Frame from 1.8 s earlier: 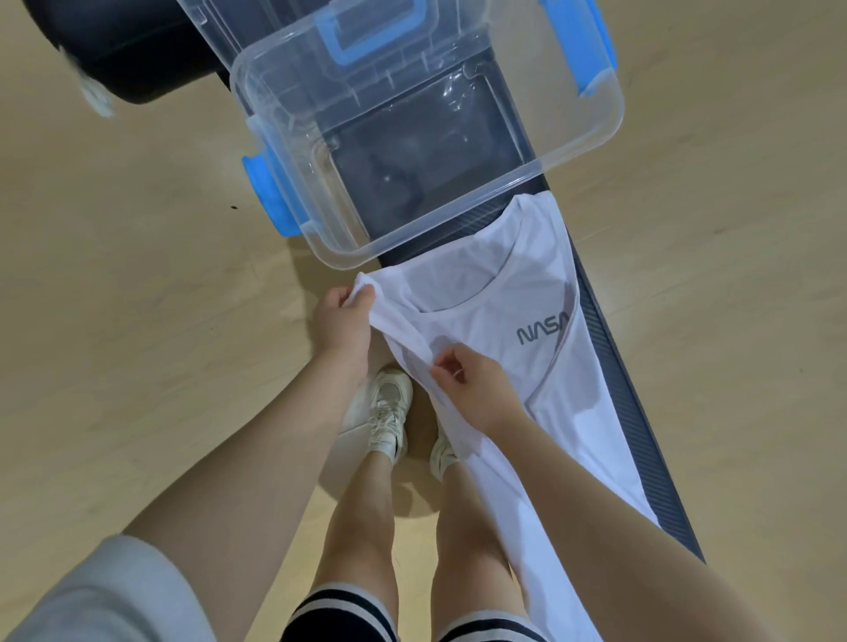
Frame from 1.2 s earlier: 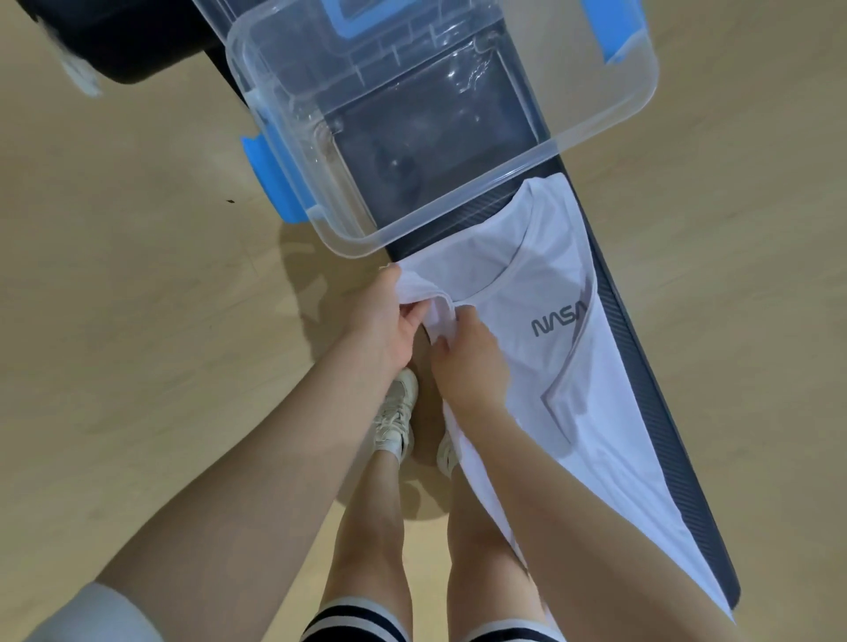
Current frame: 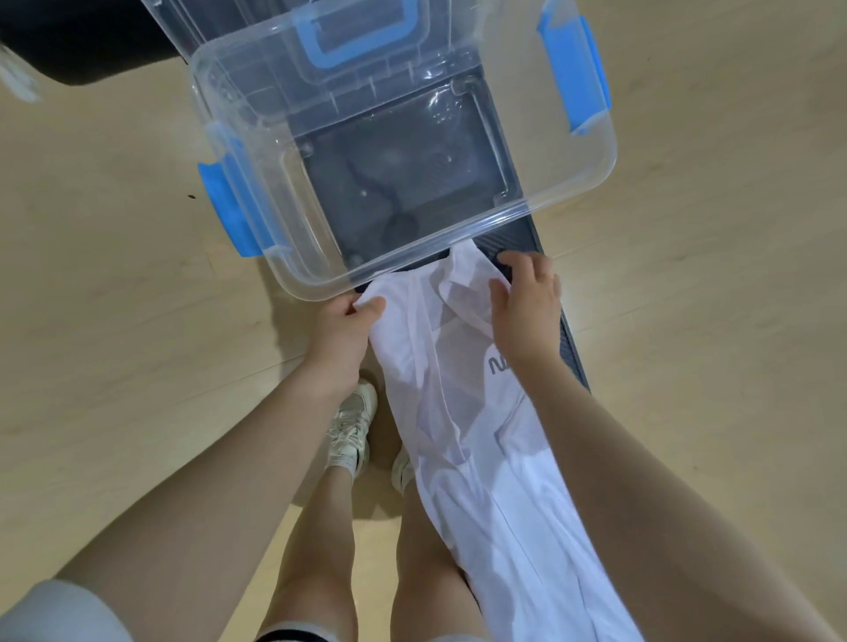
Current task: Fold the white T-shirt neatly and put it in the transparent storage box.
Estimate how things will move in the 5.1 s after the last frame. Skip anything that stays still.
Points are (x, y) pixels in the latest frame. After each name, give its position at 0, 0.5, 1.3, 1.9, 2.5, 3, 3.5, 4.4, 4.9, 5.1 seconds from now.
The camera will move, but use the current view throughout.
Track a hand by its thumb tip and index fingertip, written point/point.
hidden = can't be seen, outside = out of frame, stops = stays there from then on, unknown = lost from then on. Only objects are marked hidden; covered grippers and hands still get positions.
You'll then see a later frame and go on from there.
white NASA T-shirt: (490, 450) (509, 484) (537, 534) (533, 529) (529, 532) (538, 564) (549, 593) (550, 598) outside (567, 609)
left hand: (383, 299)/(388, 300) (412, 325)/(411, 320) (476, 492)/(478, 494) (507, 559)/(493, 566) (489, 634)/(484, 627) outside outside outside outside outside
right hand: (498, 281)/(501, 261) (538, 269)/(533, 266) (609, 468)/(583, 451) (606, 513)/(599, 512) outside/(645, 609) outside/(638, 630) outside outside outside (673, 631)/(654, 618)

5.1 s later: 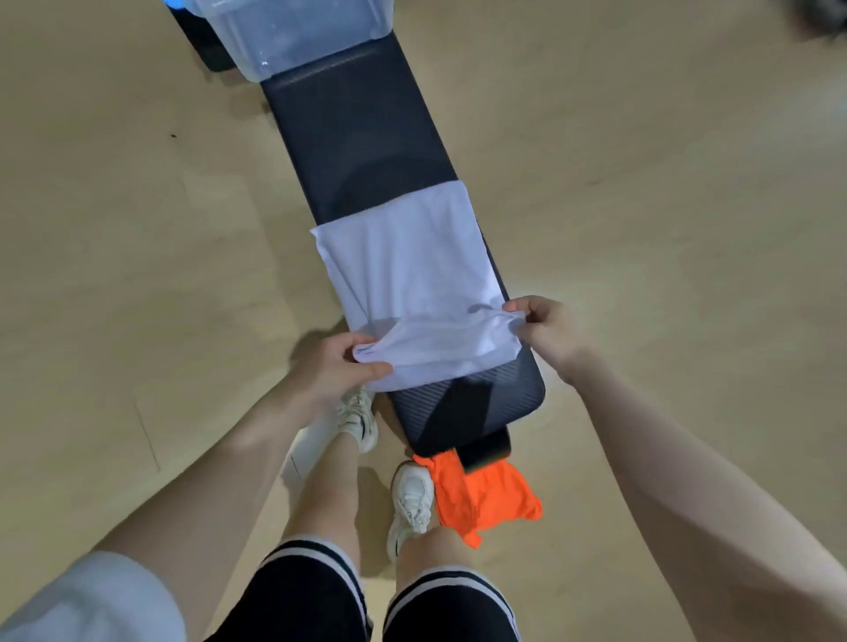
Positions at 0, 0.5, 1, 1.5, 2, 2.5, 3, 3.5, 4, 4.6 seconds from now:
white NASA T-shirt: (417, 291) (396, 243) (387, 226) (395, 250) (404, 266) (421, 306) (410, 278) (395, 275) (408, 285) (278, 93)
left hand: (392, 363)/(386, 348) (337, 239)/(341, 243) (347, 237)/(338, 207) (397, 324)/(341, 269) (363, 339)/(364, 344) (362, 365)/(370, 361) (338, 274)/(341, 272) (384, 308)/(361, 276) (348, 293)/(345, 301) (212, 132)/(223, 133)
right hand: (518, 328)/(501, 318) (454, 209)/(456, 213) (453, 193)/(471, 177) (446, 289)/(463, 255) (495, 308)/(500, 316) (517, 349)/(512, 341) (483, 253)/(490, 262) (404, 322)/(412, 287) (482, 287)/(503, 272) (408, 142)/(416, 155)

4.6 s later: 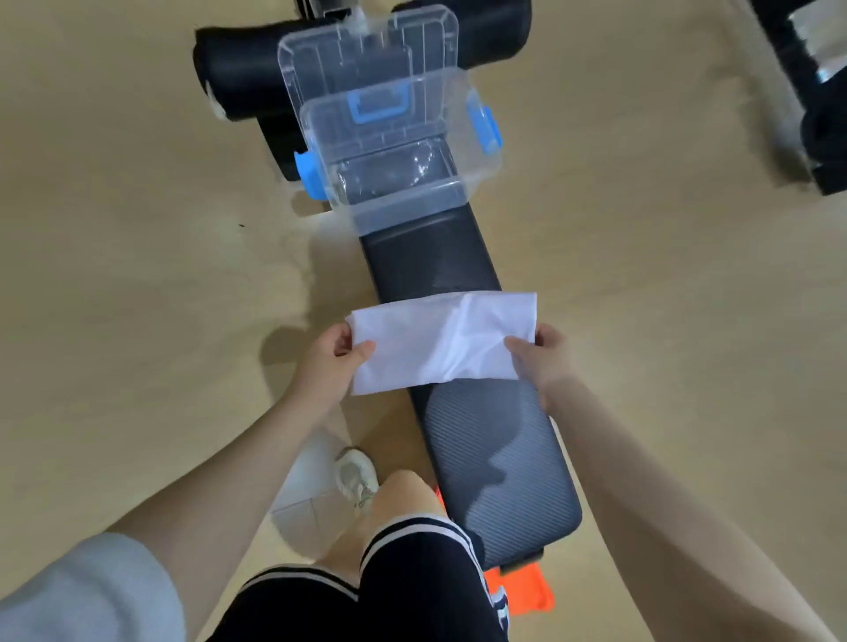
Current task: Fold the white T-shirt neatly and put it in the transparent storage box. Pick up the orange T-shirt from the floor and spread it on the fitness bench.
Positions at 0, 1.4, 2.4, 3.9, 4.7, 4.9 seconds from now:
white NASA T-shirt: (443, 340) (404, 140) (386, 137) hidden hidden hidden
orange NASA T-shirt: (523, 589) (523, 589) (523, 589) (509, 593) outside outside
left hand: (372, 338)/(373, 331) (366, 191)/(367, 176) (432, 361)/(456, 363) (494, 597)/(495, 602) outside outside
right hand: (508, 342)/(510, 346) (427, 184)/(437, 155) (482, 487)/(477, 500) (480, 623)/(479, 617) outside outside

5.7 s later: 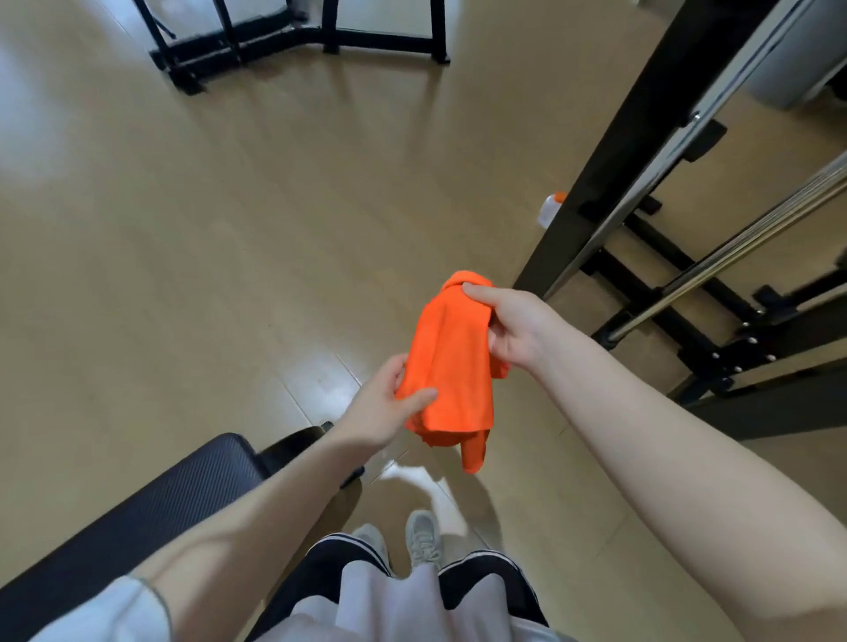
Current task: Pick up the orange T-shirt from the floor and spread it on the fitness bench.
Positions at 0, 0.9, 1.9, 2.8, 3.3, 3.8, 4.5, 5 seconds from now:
orange NASA T-shirt: (453, 364) (421, 352) (438, 370) (433, 363) (428, 383) (429, 390) (440, 387) (450, 363)
left hand: (436, 390)/(432, 364) (359, 268)/(356, 268) (424, 345)/(434, 351) (428, 353)/(422, 354) (410, 303)/(418, 308) (459, 353)/(459, 341) (353, 366)/(362, 367) (383, 282)/(397, 271)
right hand: (459, 291)/(455, 293) (508, 317)/(485, 316) (461, 279)/(451, 297) (456, 291)/(448, 294) (454, 385)/(453, 376) (464, 321)/(457, 309) (542, 341)/(536, 353) (541, 353)/(537, 356)

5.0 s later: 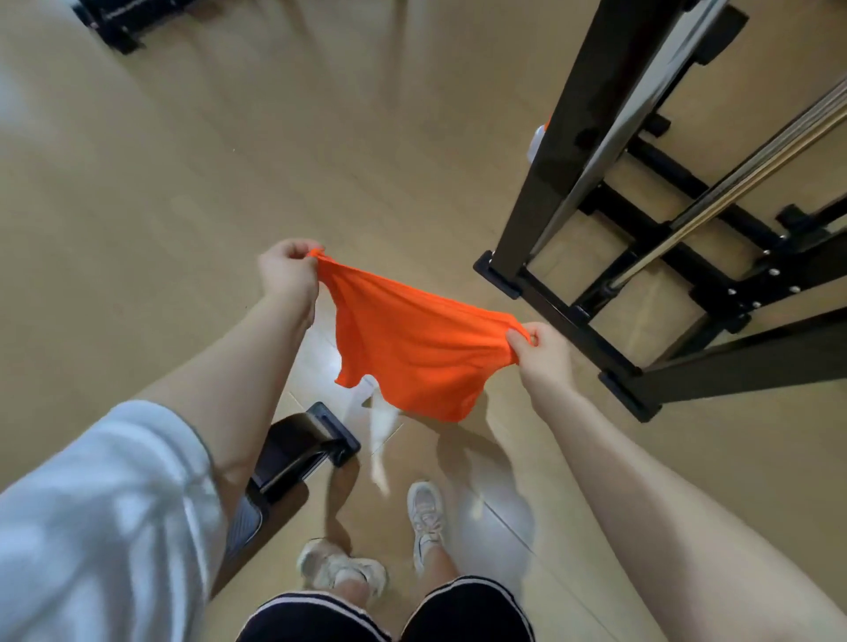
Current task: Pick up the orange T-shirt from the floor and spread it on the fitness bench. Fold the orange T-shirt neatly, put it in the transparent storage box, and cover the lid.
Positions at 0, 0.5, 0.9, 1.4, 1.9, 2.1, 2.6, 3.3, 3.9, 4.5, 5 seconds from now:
orange NASA T-shirt: (417, 344) (308, 387) (185, 518) (79, 610) (83, 619) (97, 607) (97, 607) outside outside (72, 621) (70, 613)
left hand: (312, 264)/(324, 249) (149, 387)/(173, 385) outside outside outside outside outside outside outside (197, 578)/(195, 568) (220, 545)/(214, 550)
right hand: (512, 329)/(508, 333) (332, 462)/(330, 471) outside outside outside outside (215, 591)/(205, 601) (231, 629)/(226, 633) (162, 594)/(153, 604) (267, 541)/(259, 536) (259, 544)/(256, 546)

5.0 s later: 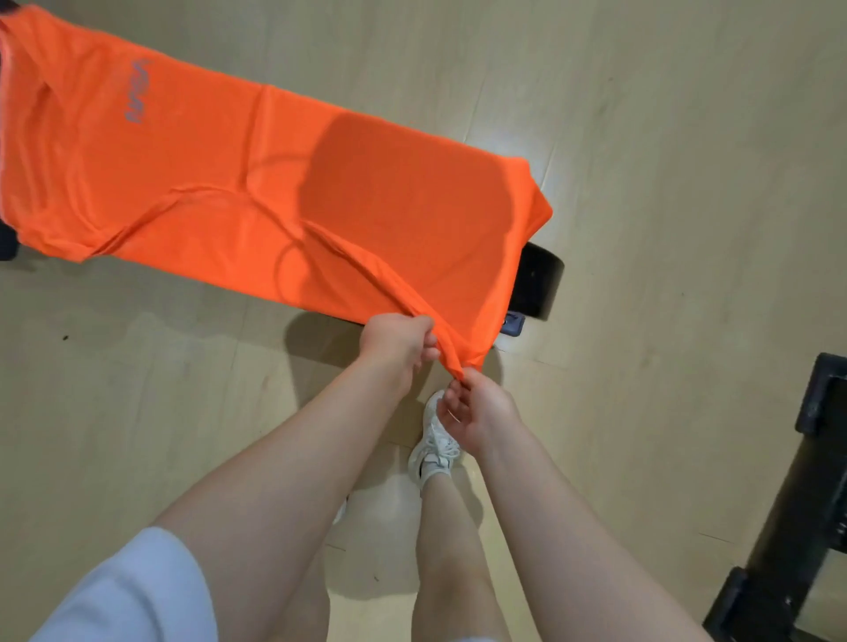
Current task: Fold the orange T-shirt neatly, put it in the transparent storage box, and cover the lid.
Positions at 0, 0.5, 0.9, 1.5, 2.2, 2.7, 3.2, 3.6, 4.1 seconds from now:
orange NASA T-shirt: (271, 199) (280, 191) (284, 194) (272, 188) (229, 174) (187, 164) (210, 159) (229, 160) (297, 227)
left hand: (428, 321)/(430, 329) (398, 288)/(396, 271) (387, 335)/(388, 333) (297, 281)/(286, 237) (57, 230)/(82, 242) (13, 216)/(21, 230) outside/(42, 173) (130, 63)/(147, 65) (283, 117)/(275, 134)
right hand: (449, 365)/(453, 372) (480, 294)/(495, 287) (516, 314)/(514, 319) (404, 345)/(431, 309) (157, 269)/(144, 250) (109, 215)/(128, 211) (110, 182)/(122, 184) (253, 78)/(250, 79) (324, 131)/(337, 161)

